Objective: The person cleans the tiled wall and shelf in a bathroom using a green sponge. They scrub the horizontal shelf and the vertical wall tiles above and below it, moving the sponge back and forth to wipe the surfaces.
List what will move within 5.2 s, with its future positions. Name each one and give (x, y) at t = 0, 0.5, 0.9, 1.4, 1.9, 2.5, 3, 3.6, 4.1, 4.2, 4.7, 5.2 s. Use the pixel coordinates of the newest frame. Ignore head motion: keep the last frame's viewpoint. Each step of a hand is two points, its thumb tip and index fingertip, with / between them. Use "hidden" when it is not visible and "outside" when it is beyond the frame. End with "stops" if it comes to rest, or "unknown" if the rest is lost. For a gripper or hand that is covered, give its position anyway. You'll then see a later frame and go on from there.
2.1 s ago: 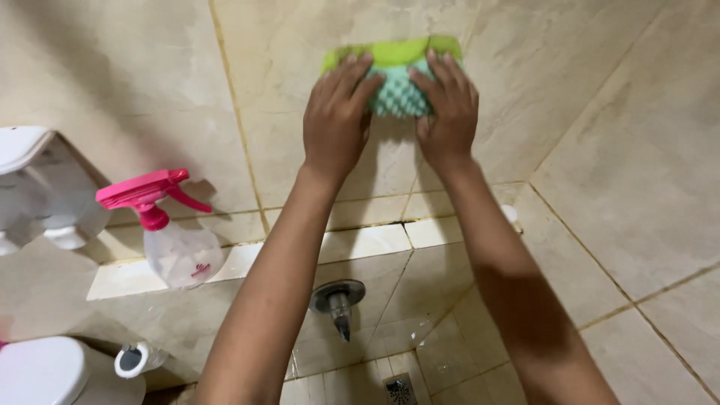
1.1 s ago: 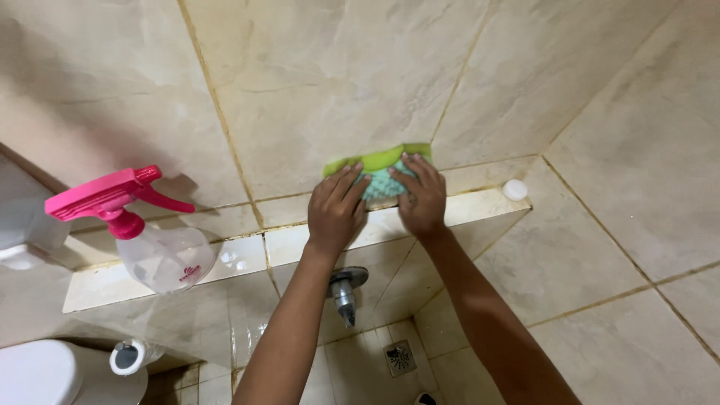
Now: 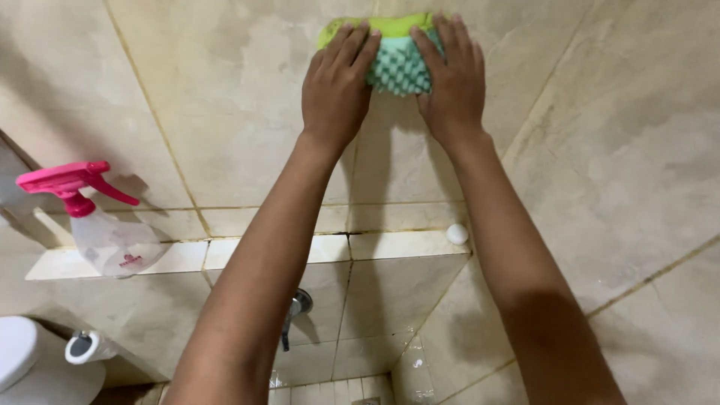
green and teal scrubbing sponge: (391, 54) (385, 117) (375, 161) (369, 205) (439, 115) (445, 121) (417, 177) (427, 194) (535, 41) (528, 54) (494, 110) (475, 144)
left hand: (360, 73)/(375, 34) (361, 134)/(371, 101) (355, 176)/(363, 147) (350, 223)/(357, 196) (408, 139)/(423, 101) (424, 138)/(439, 106) (397, 191)/(409, 167) (405, 212)/(408, 191) (487, 66)/(520, 24) (488, 70)/(518, 31) (472, 121)/(494, 93) (456, 151)/(475, 133)
right hand: (420, 87)/(414, 33) (414, 139)/(400, 103) (401, 180)/(388, 149) (393, 219)/(379, 191) (461, 140)/(455, 101) (467, 148)/(461, 109) (435, 196)/(430, 167) (450, 212)/(439, 180) (555, 72)/(560, 23) (548, 80)/(553, 31) (507, 143)/(513, 100) (481, 173)/(491, 138)

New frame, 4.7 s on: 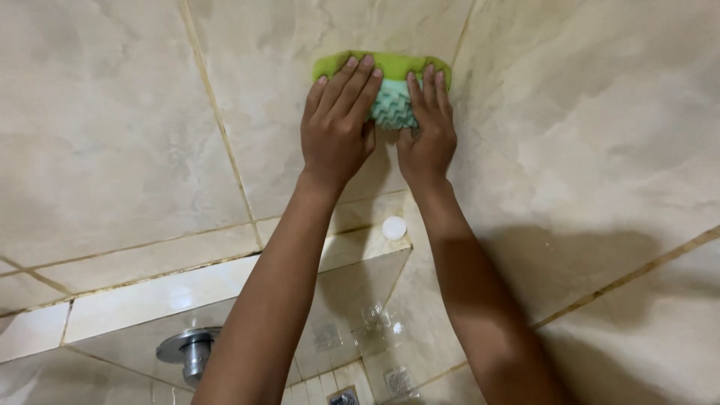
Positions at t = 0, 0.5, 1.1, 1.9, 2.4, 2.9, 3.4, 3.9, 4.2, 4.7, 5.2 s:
green and teal scrubbing sponge: (387, 89) (378, 133) (329, 214) (243, 274) (147, 264) outside outside (26, 219) (73, 267) outside outside
left hand: (360, 109)/(377, 69) (353, 147)/(370, 121) (305, 230)/(319, 208) (237, 294)/(227, 269) (130, 287)/(116, 254) outside outside (9, 254)/outside (55, 295)/(20, 266) outside outside
right hand: (416, 126)/(409, 72) (395, 164)/(397, 121) (353, 236)/(342, 200) (272, 278)/(263, 260) (188, 274)/(171, 244) outside (41, 157)/outside (101, 227)/(37, 203) (131, 269)/(81, 247) (33, 212)/outside outside

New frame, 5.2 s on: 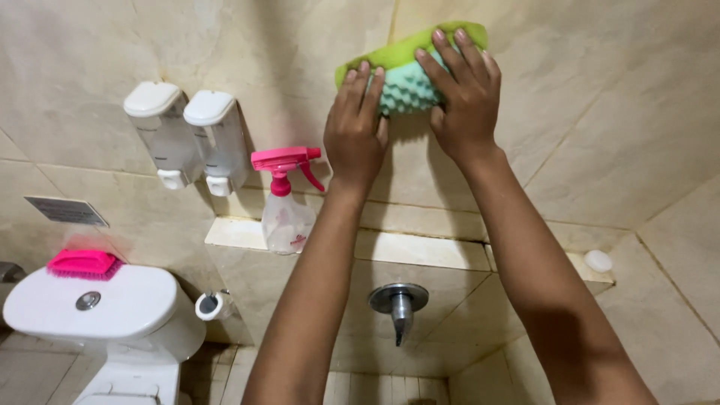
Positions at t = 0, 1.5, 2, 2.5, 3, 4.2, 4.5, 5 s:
green and teal scrubbing sponge: (409, 73) (591, 99) (564, 146) (510, 207) (470, 237) (382, 244) (385, 255) (515, 124)
left hand: (378, 114)/(382, 67) (540, 117)/(593, 81) (531, 160)/(564, 136) (485, 218)/(505, 199) (448, 249)/(464, 229) (365, 257)/(370, 235) (372, 265)/(372, 243) (477, 151)/(502, 113)
right hand: (448, 92)/(419, 51) (600, 146)/(624, 93) (570, 178)/(584, 138) (519, 233)/(525, 201) (484, 261)/(483, 230) (401, 262)/(397, 233) (406, 269)/(402, 240) (534, 157)/(544, 116)

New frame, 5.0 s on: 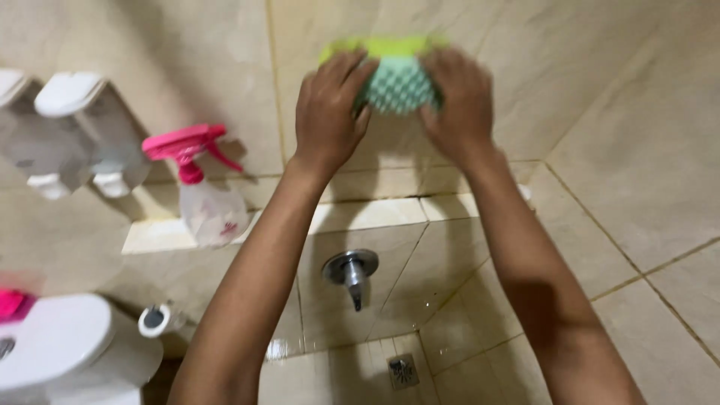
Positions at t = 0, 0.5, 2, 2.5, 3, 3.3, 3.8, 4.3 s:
green and teal scrubbing sponge: (393, 75) (419, 79) (338, 73) outside (262, 32) (266, 57) (279, 96) (287, 113)
left hand: (362, 110)/(372, 65) (392, 106)/(405, 72) (311, 105)/(313, 50) (241, 29)/outside (236, 74)/(217, 13) (243, 97)/(226, 44) (259, 129)/(244, 82) (271, 146)/(255, 103)
right hand: (421, 105)/(418, 62) (444, 110)/(437, 65) (374, 108)/(366, 56) (314, 21)/outside (308, 64)/(276, 11) (309, 81)/(277, 38) (319, 114)/(289, 80) (323, 131)/(294, 99)

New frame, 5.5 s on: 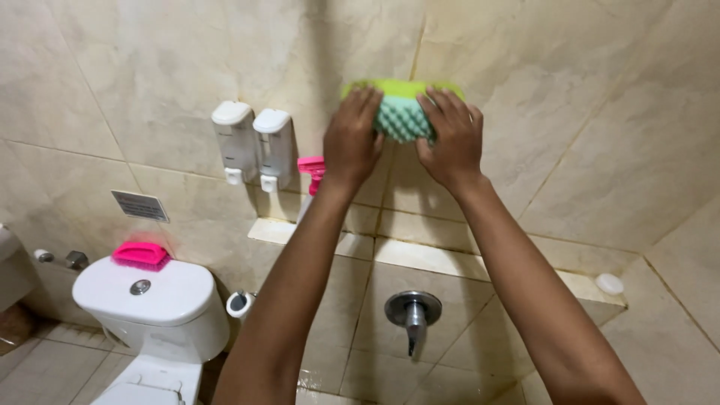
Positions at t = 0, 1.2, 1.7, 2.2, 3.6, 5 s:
green and teal scrubbing sponge: (401, 110) (463, 93) (483, 112) outside (515, 109) (534, 170)
left hand: (377, 133)/(379, 94) (436, 118)/(444, 73) (455, 127)/(472, 88) (527, 4)/outside (487, 123)/(502, 93) (509, 185)/(526, 154)
right hand: (424, 138)/(419, 99) (491, 125)/(485, 81) (501, 142)/(501, 101) (595, 13)/outside (534, 134)/(533, 103) (544, 197)/(552, 162)

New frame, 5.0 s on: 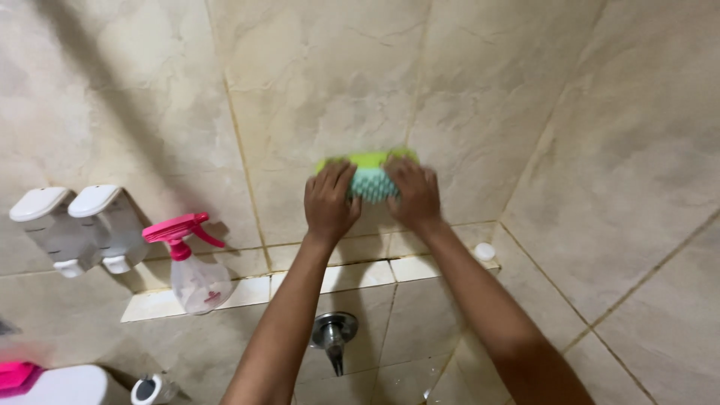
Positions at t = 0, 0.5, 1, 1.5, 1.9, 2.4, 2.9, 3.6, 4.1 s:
green and teal scrubbing sponge: (370, 175) (433, 33) (436, 105) (441, 137) (439, 155) (433, 178) (449, 175) (532, 98) (523, 120)
left hand: (354, 195)/(353, 165) (398, 53)/(413, 14) (412, 118)/(422, 90) (420, 149)/(429, 123) (417, 169)/(426, 142) (413, 188)/(422, 165) (432, 190)/(436, 167) (512, 108)/(525, 82) (502, 126)/(514, 104)
right hand: (392, 195)/(384, 164) (456, 66)/(449, 24) (450, 126)/(449, 97) (455, 155)/(454, 130) (451, 177)/(452, 149) (445, 199)/(446, 170) (465, 193)/(464, 164) (543, 123)/(546, 89) (532, 142)/(538, 113)

